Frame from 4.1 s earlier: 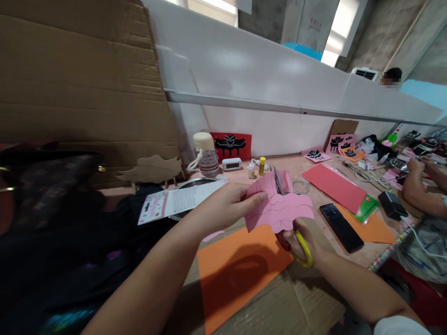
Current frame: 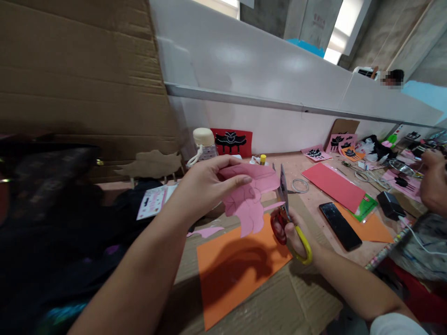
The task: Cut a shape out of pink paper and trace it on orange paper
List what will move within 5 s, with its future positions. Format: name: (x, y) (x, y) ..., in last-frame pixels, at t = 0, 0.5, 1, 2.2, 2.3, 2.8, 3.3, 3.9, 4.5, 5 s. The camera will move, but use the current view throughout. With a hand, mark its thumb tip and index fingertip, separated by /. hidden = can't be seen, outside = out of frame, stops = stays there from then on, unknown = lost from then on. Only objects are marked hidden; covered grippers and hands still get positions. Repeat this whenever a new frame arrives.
pink paper with drawn outline: (249, 191) (250, 178) (257, 172) (255, 176) stops
left hand: (252, 178)/(248, 172) (249, 166)/(246, 169) (252, 171)/(247, 165) (244, 165)/(250, 168) (241, 166)/(248, 166) stops
right hand: (287, 224)/(272, 217) (290, 224)/(271, 218) (287, 227)/(270, 219) (282, 234)/(267, 223) (282, 236)/(267, 223) (281, 236)/(267, 224) stops

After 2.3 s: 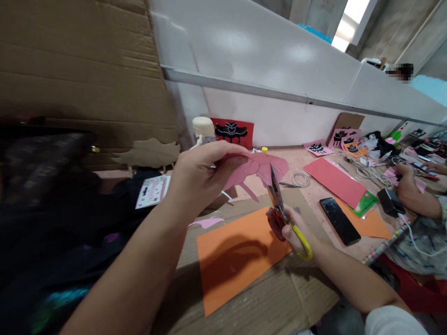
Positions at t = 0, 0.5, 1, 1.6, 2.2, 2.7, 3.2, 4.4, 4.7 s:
pink paper with drawn outline: (257, 168) (256, 168) (255, 168) (254, 166) (254, 167) (255, 167) (255, 167) (256, 161) (259, 158)
left hand: (243, 156)/(250, 158) (243, 157)/(251, 158) (241, 157)/(249, 159) (243, 156)/(249, 158) (242, 156)/(248, 159) (242, 157)/(249, 159) (242, 157)/(250, 159) (250, 167)/(248, 159) (251, 170)/(246, 155)

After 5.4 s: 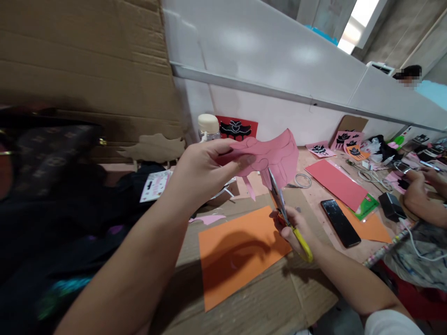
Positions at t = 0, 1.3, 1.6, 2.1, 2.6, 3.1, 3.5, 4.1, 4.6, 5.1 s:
pink paper with drawn outline: (267, 159) (264, 159) (264, 159) (264, 158) (263, 159) (262, 158) (262, 159) (262, 159) (262, 159) (269, 171)
left hand: (255, 158)/(253, 158) (252, 160)/(253, 159) (252, 160)/(253, 159) (251, 160)/(252, 160) (251, 161)/(254, 161) (250, 162)/(254, 161) (250, 161)/(255, 160) (250, 162)/(256, 159) (251, 161)/(256, 161) (259, 168)/(261, 167)

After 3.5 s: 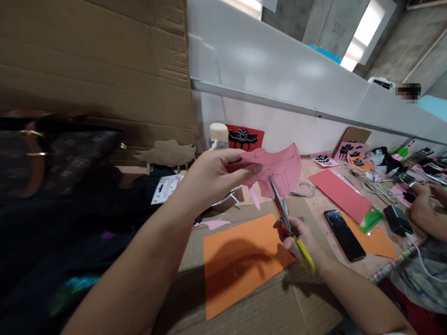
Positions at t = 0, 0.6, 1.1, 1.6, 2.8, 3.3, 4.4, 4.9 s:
pink paper with drawn outline: (271, 167) (270, 168) (271, 168) (276, 179) (278, 184) (279, 184) stops
left hand: (260, 169)/(264, 169) (260, 170)/(264, 168) (261, 169)/(264, 169) (267, 176)/(269, 175) (266, 176)/(265, 180) (266, 177)/(264, 181) (269, 179)/(270, 182) (270, 179)/(270, 182)
right hand: (275, 242)/(276, 228) (274, 243)/(276, 229) (275, 243)/(275, 230) (281, 237)/(273, 226) (284, 237)/(275, 226) (285, 238)/(274, 227) stops

